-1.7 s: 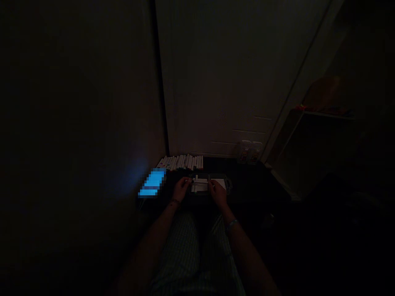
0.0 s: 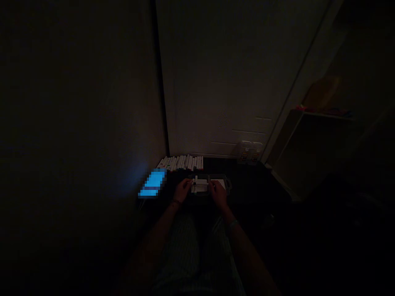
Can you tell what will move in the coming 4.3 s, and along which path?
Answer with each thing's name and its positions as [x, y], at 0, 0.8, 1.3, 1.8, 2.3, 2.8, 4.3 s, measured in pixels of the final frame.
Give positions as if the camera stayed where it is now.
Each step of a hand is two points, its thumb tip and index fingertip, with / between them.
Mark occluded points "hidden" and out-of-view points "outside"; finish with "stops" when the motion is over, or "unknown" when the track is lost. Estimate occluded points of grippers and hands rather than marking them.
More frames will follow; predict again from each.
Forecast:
left hand: [192, 183]/[193, 182] [190, 181]/[191, 182] [193, 182]/[194, 180] [208, 193]/[210, 189] [208, 193]/[210, 187] [200, 184]/[202, 182] [195, 185]/[197, 180]
right hand: [212, 184]/[210, 183] [210, 185]/[209, 179] [208, 187]/[207, 180] [210, 192]/[205, 183] [211, 192]/[206, 184] [208, 187]/[207, 180] [214, 183]/[212, 181]

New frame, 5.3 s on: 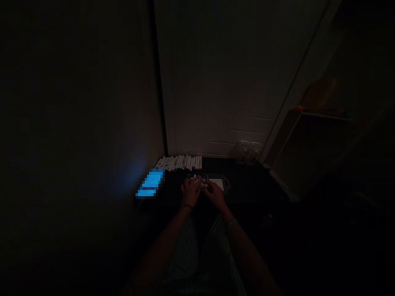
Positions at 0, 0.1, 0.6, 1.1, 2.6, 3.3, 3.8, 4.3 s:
right hand: [205, 189]/[205, 183] [206, 189]/[205, 183] [205, 188]/[204, 183] [202, 191]/[202, 186] [208, 186]/[205, 182] [205, 188]/[204, 182] [198, 192]/[197, 184] [200, 191]/[197, 187]

